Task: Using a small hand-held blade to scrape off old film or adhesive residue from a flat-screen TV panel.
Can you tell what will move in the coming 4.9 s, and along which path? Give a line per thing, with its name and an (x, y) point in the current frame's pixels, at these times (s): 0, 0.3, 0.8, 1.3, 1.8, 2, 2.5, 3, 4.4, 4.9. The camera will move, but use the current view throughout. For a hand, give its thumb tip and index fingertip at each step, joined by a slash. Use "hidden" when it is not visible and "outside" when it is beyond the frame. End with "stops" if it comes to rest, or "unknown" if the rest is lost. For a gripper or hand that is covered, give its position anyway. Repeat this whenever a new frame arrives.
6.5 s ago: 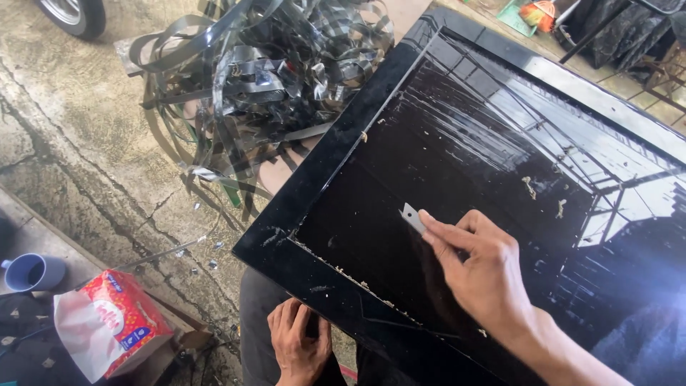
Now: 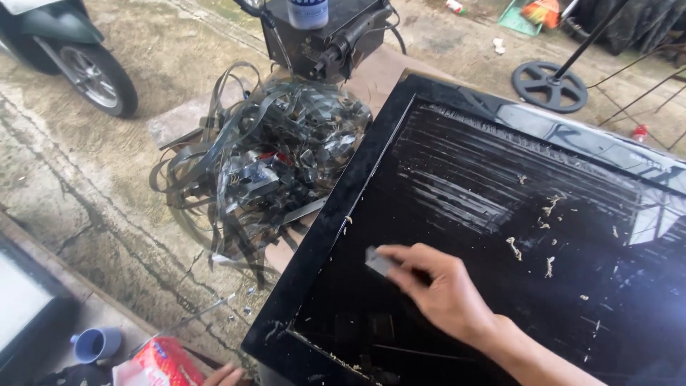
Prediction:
small flat metal scraper blade: (378, 263) (458, 207) (492, 199) (343, 301) (303, 325) (303, 329) (299, 328) (288, 324) stops
left hand: (247, 385)/(256, 359) (391, 337)/(350, 270) (516, 382)/(510, 308) outside/(244, 351) (267, 365)/(243, 331) (268, 365)/(244, 332) (269, 365)/(246, 333) stops
right hand: (389, 276)/(386, 276) (469, 217)/(453, 201) (482, 202)/(487, 189) (355, 315)/(339, 283) (318, 339)/(305, 310) (319, 342)/(299, 316) (318, 334)/(298, 314) (305, 318)/(286, 317) (305, 308)/(282, 315) (307, 308)/(283, 316)

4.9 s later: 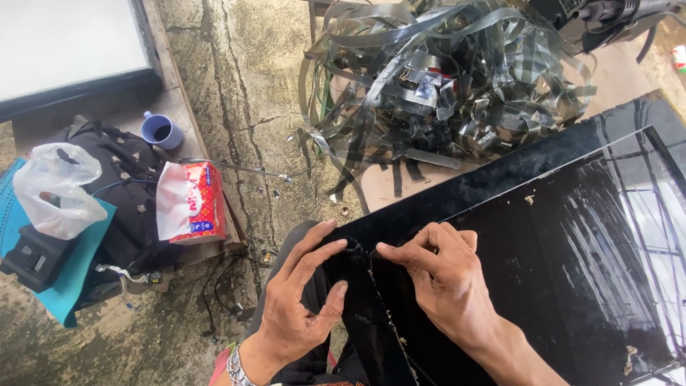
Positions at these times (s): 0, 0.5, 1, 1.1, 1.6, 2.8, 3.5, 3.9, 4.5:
small flat metal scraper blade: (378, 255) (386, 277) (386, 267) (384, 257) (401, 300) (385, 264) (370, 256) (369, 253) (383, 254)
right hand: (400, 256)/(380, 249) (411, 274)/(387, 270) (408, 262)/(389, 257) (406, 259)/(387, 257) (412, 323)/(401, 306) (402, 274)/(380, 262) (404, 249)/(376, 250) (398, 246)/(372, 251) (409, 251)/(387, 249)

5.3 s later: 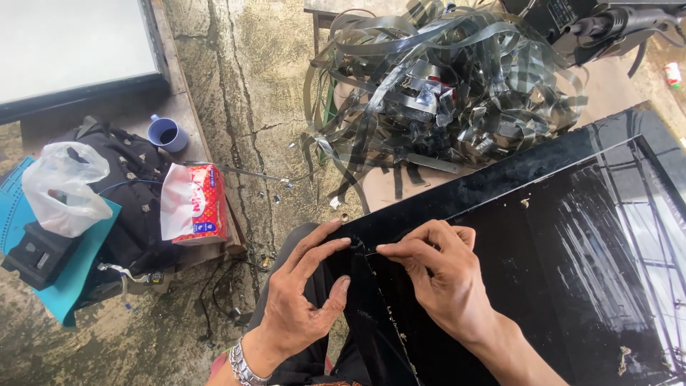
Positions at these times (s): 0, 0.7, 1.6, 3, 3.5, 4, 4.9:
small flat metal scraper blade: (376, 253) (386, 259) (440, 256) (453, 250) (522, 253) (467, 254) outside
left hand: (347, 276)/(347, 242) (345, 275)/(345, 243) (380, 306)/(391, 245) unknown
right hand: (396, 251)/(381, 248) (402, 259)/(385, 253) (453, 267)/(452, 252) (473, 255)/(469, 240) (497, 271)/(486, 275) (450, 278)/(439, 274) outside

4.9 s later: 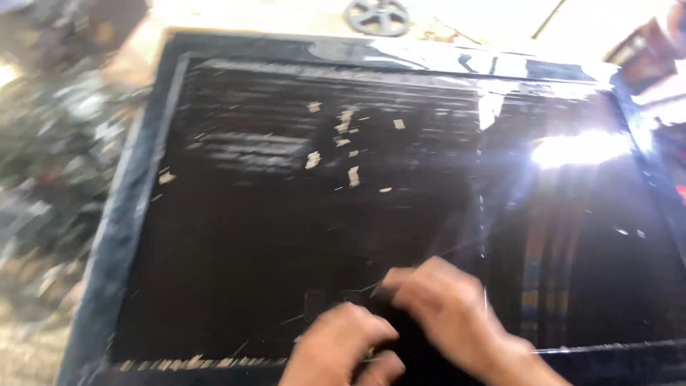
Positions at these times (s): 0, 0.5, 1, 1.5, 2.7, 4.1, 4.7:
small flat metal scraper blade: (381, 292) (396, 277) (428, 282) (396, 156) (396, 136) (342, 195) (331, 194)
left hand: (390, 358)/(390, 330) (360, 269)/(381, 266) (388, 283)/(411, 274) (348, 209)/(344, 182) (267, 176)/(242, 141) (176, 165)/(123, 146) (174, 169)/(120, 149)
right hand: (400, 288)/(394, 281) (422, 302)/(418, 305) (424, 286)/(420, 258) (429, 162)/(419, 171) (412, 153)/(407, 156) (362, 218)/(353, 227) (347, 217)/(337, 216)

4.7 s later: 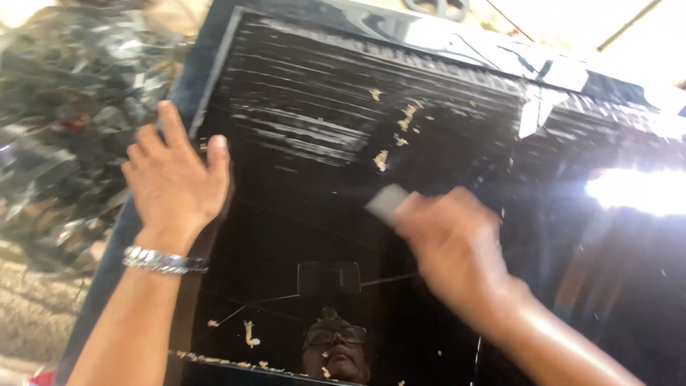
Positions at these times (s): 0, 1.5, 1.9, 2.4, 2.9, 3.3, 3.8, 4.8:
small flat metal scraper blade: (388, 204) (280, 295) (315, 235) (270, 294) (269, 158) (206, 223) (184, 247) (255, 229)
left hand: (216, 138)/(161, 104) (217, 136)/(159, 101) (216, 135)/(159, 101) (215, 136)/(158, 102) (163, 133)/(161, 114) (161, 132)/(164, 119) (150, 133)/(155, 120) (222, 239)/(234, 242)
right hand: (402, 234)/(390, 230) (327, 280)/(308, 278) (345, 240)/(333, 242) (322, 280)/(306, 283) (278, 192)/(281, 192) (245, 205)/(240, 206) (226, 218)/(228, 233) (392, 332)/(386, 308)

